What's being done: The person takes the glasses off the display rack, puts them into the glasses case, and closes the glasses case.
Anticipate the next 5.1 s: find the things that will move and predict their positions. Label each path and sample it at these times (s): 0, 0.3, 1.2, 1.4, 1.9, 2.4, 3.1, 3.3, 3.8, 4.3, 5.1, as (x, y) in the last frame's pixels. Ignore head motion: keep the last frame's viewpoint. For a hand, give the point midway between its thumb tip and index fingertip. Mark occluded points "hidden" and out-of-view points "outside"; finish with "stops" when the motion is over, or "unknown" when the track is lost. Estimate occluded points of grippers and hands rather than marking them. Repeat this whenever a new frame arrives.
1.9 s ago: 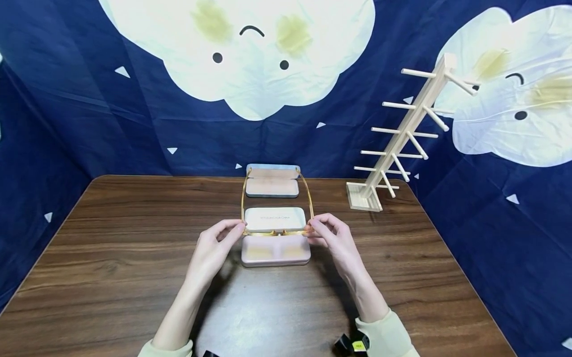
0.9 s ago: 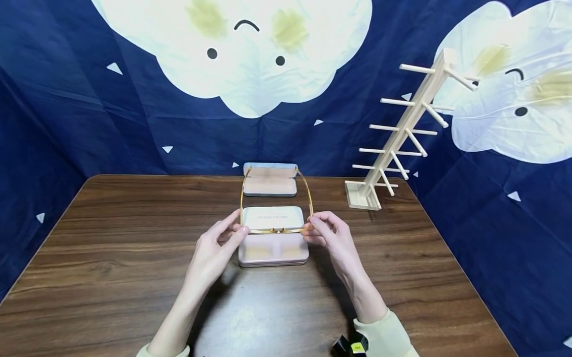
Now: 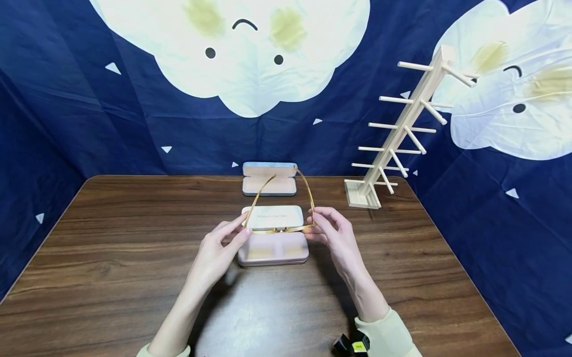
right hand: (304, 214) (304, 212) (304, 209) (304, 209) (300, 213) (299, 216) (296, 220) (296, 221) (294, 225) stops

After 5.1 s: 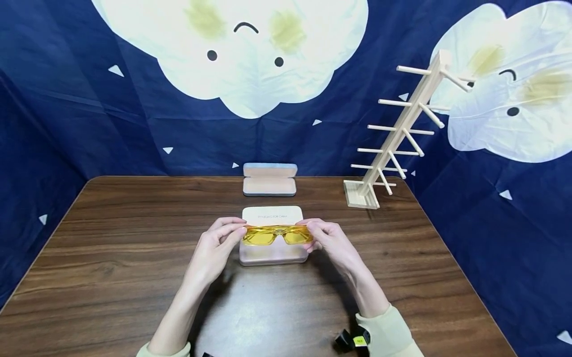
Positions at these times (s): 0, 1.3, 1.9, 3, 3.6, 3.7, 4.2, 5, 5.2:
yellow-tinted glasses: (278, 233) (275, 201) (273, 189) (269, 181) stops
left hand: (239, 228) (238, 197) (238, 186) (239, 177) (239, 179) (239, 179) (239, 180) (235, 178) (234, 176)
right hand: (293, 228) (290, 197) (287, 187) (284, 179) (283, 181) (283, 181) (284, 183) (287, 180) (288, 178)

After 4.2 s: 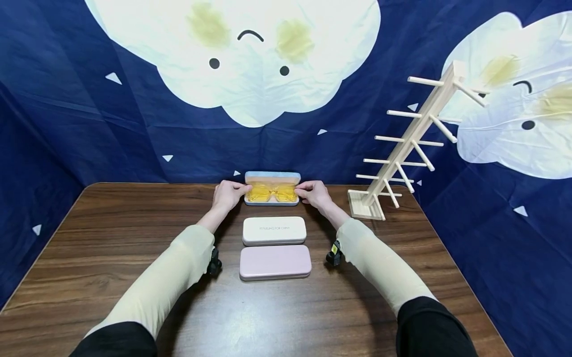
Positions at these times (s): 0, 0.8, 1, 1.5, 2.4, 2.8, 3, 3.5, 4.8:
left hand: (241, 188) (236, 186) (235, 184) (237, 177) (242, 180) (240, 179) (241, 179) (240, 181) (240, 185)
right hand: (286, 191) (289, 188) (291, 187) (292, 176) (286, 181) (285, 181) (285, 181) (285, 183) (285, 189)

